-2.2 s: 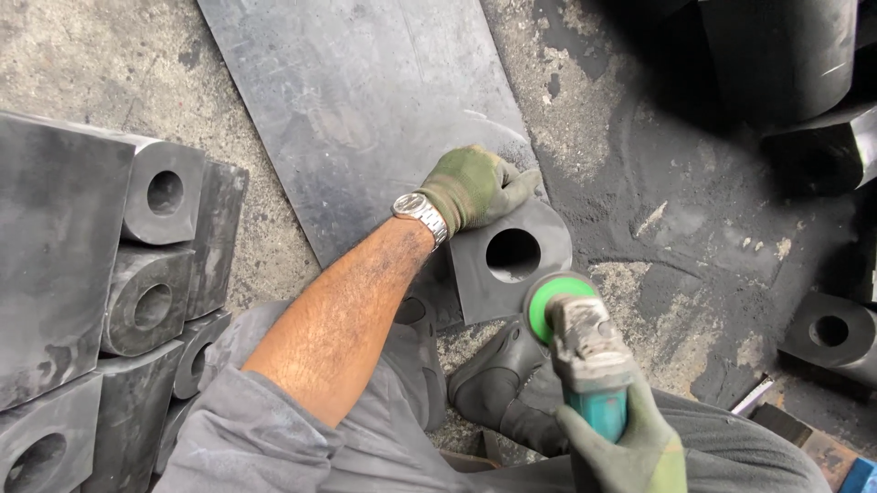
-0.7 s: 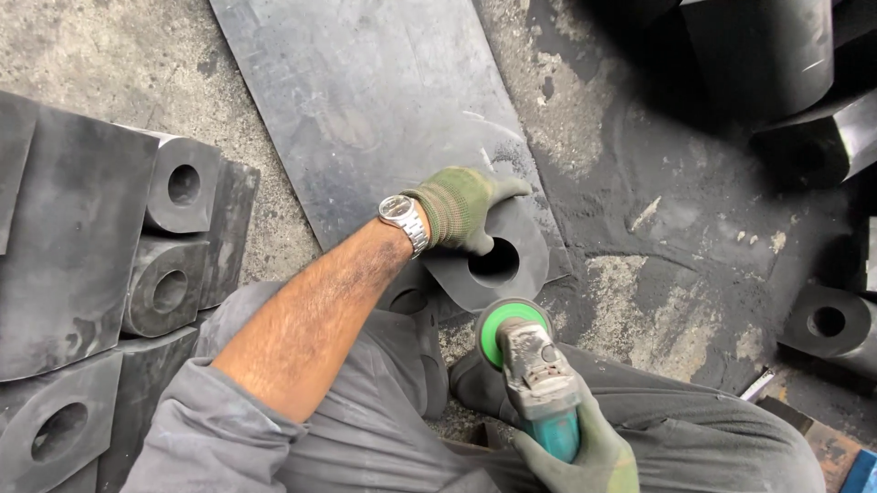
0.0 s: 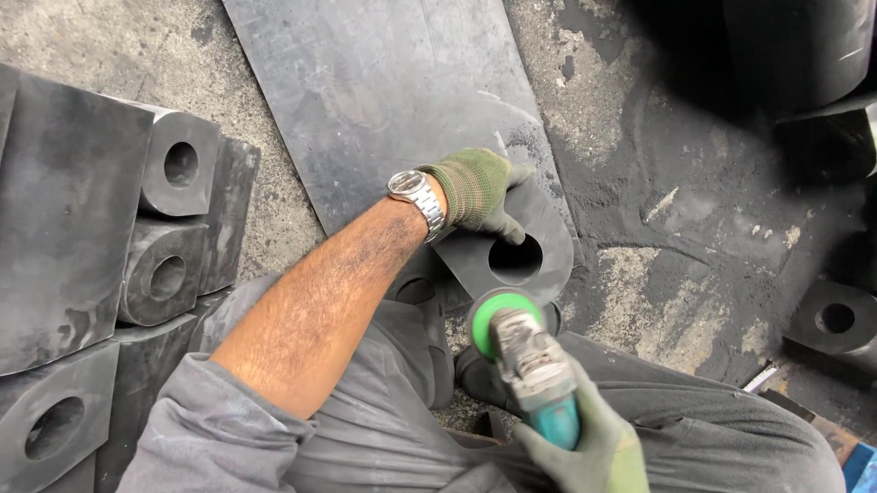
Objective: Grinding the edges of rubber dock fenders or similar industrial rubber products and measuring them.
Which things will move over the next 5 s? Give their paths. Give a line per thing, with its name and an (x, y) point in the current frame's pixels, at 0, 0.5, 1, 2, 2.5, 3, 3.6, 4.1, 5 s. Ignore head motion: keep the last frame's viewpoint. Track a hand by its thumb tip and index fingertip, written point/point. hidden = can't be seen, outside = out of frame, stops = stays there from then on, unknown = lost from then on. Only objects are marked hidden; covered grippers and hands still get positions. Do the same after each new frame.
teal angle grinder with green disc: (534, 370) (535, 374) (533, 387) (601, 365) (576, 375) (576, 376) (584, 367) (546, 358) (546, 345)
right hand: (529, 414)/(577, 337) (532, 425)/(572, 344) (524, 438)/(565, 354) (562, 430)/(605, 356) (554, 432)/(598, 360) (550, 431)/(594, 362) (566, 423)/(608, 357) (527, 420)/(567, 337) (536, 404)/(580, 325)

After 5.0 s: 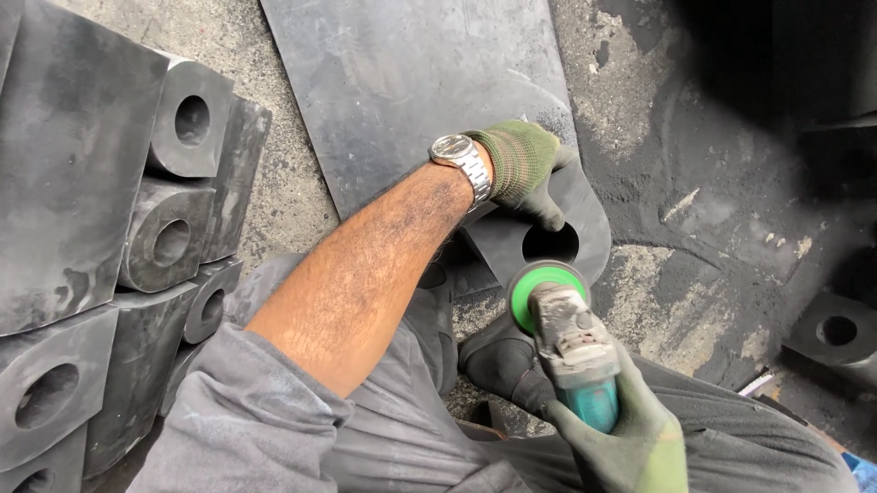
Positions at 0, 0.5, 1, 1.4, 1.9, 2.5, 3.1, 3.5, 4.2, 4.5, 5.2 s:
teal angle grinder with green disc: (575, 348) (572, 358) (591, 363) (671, 372) (534, 390) (582, 369) (553, 383) (526, 384) (616, 338) (575, 359) (592, 352)
D-shaped rubber fender block: (544, 240) (543, 239) (541, 237) (546, 246) (527, 249) (521, 248) (522, 252) (521, 248) (523, 246) (528, 248) (529, 251)
left hand: (550, 231)/(552, 175) (565, 212)/(559, 181) (564, 209)/(562, 178) (533, 232)/(536, 187) (528, 236)/(583, 198) (526, 229)/(579, 206) (542, 223)/(590, 228) (500, 235)/(509, 175) (497, 230)/(509, 181) (504, 232)/(539, 183) (520, 232)/(562, 184)
right hand: (560, 407)/(613, 332) (554, 416)/(605, 339) (568, 421)/(619, 347) (633, 423)/(678, 370) (520, 443)/(567, 358) (557, 431)/(600, 353) (539, 439)/(583, 365) (513, 443)/(557, 358) (576, 401)/(614, 338) (554, 417)/(596, 337) (555, 401)/(605, 336)

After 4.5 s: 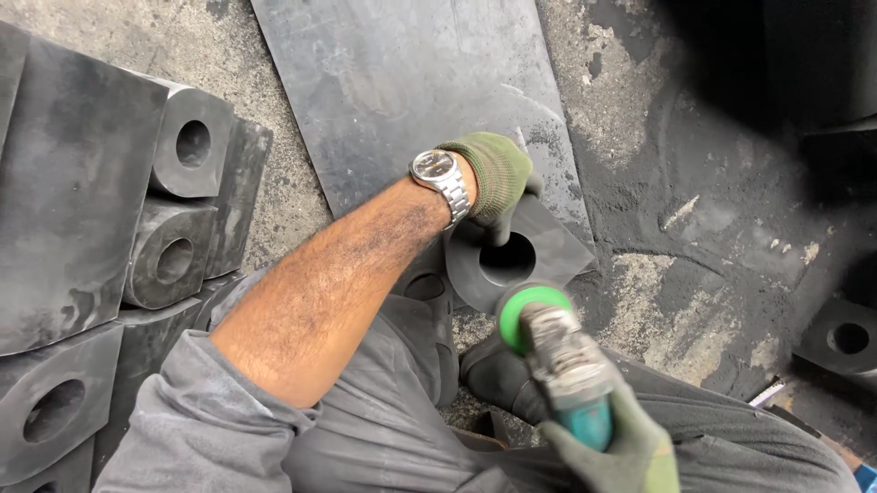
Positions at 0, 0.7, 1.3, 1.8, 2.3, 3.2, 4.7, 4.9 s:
teal angle grinder with green disc: (566, 366) (582, 357) (559, 366) (586, 352) (613, 345) (605, 362) (513, 392) (556, 385)
left hand: (490, 241)/(524, 191) (506, 241)/(547, 192) (503, 241)/(544, 193) (503, 240)/(544, 196) (505, 241)/(546, 197) (508, 239)/(547, 196) (511, 236)/(541, 186) (510, 237)/(537, 187)
right hand: (547, 425)/(586, 343) (547, 408)/(595, 341) (550, 419)/(591, 341) (555, 415)/(600, 342) (571, 413)/(613, 345) (567, 430)/(608, 357) (494, 448)/(548, 368) (526, 443)/(577, 371)

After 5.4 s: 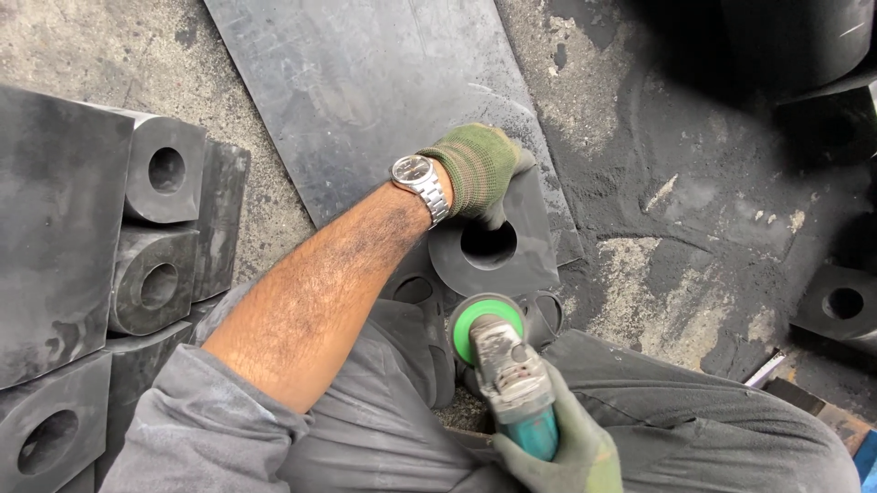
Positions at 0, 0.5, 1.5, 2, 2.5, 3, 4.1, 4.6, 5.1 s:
teal angle grinder with green disc: (511, 378) (600, 359) (623, 362) (551, 375) (548, 359) (581, 323) (678, 336) (611, 301) (546, 267)
D-shaped rubber fender block: (495, 242) (493, 245) (492, 261) (496, 258) (494, 253) (495, 259) (507, 258) (497, 221) (444, 161)
left hand: (487, 229)/(505, 178) (487, 228)/(507, 179) (500, 233)/(538, 208) (506, 233)/(557, 220) (461, 238)/(459, 199) (460, 237)/(492, 195) (498, 248)/(503, 202) (507, 286)/(491, 240) (402, 130)/(384, 120)
right hand: (506, 434)/(551, 349) (566, 413)/(617, 345) (597, 422)/(636, 356) (547, 438)/(573, 343) (541, 427)/(567, 338) (558, 403)/(584, 320) (666, 370)/(676, 337) unknown

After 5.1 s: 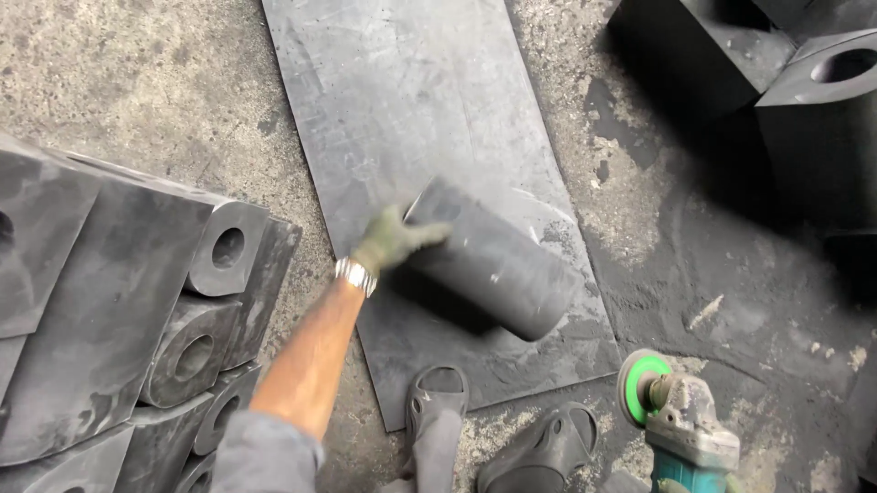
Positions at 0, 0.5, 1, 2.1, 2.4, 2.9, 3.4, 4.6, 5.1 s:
teal angle grinder with green disc: (579, 382) (518, 340) (426, 323) (499, 312) (520, 306) (631, 313) (542, 301) (657, 307) (599, 326)
D-shaped rubber fender block: (486, 260) (509, 293) (518, 286) (513, 288) (505, 293) (506, 294) (505, 289) (499, 210) (469, 231)
left hand: (451, 231)/(435, 215) (452, 309)/(434, 289) (454, 335)/(441, 309) (463, 341)/(440, 296) (461, 340)/(439, 295) (465, 343)/(442, 299) (462, 342)/(437, 299) (432, 234)/(432, 242) (399, 233)/(405, 237)

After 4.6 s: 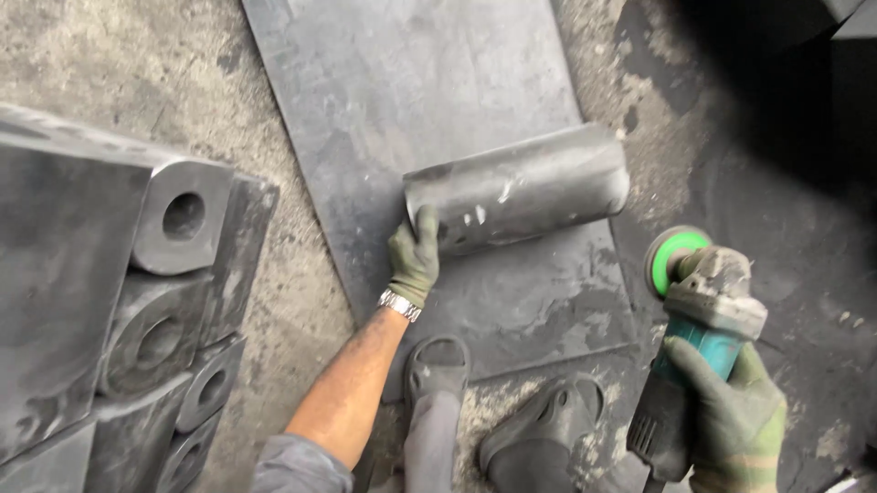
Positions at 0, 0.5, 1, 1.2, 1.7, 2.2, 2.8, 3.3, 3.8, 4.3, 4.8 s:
teal angle grinder with green disc: (706, 326) (632, 343) (481, 372) (455, 373) (442, 381) (560, 334) (607, 327) (767, 346) outside outside outside
D-shaped rubber fender block: (518, 189) (482, 213) (492, 213) (493, 206) (490, 212) (493, 210) (499, 221) (510, 219) (483, 230) (480, 323) (490, 357)
left hand: (438, 217)/(437, 222) (399, 214)/(407, 216) (395, 214)/(405, 226) (394, 218)/(404, 232) (397, 221)/(406, 239) (401, 219)/(407, 234) (411, 218)/(423, 227) (459, 213)/(429, 220) (586, 254)/(585, 240) (480, 398)/(504, 348) (503, 421)/(505, 393)
right hand: (677, 350)/(695, 330) (611, 372)/(640, 334) (463, 416)/(499, 338) (447, 425)/(478, 342) (432, 426)/(463, 341) (524, 374)/(558, 321) (575, 364)/(609, 320) (745, 365)/(745, 351) outside outside outside

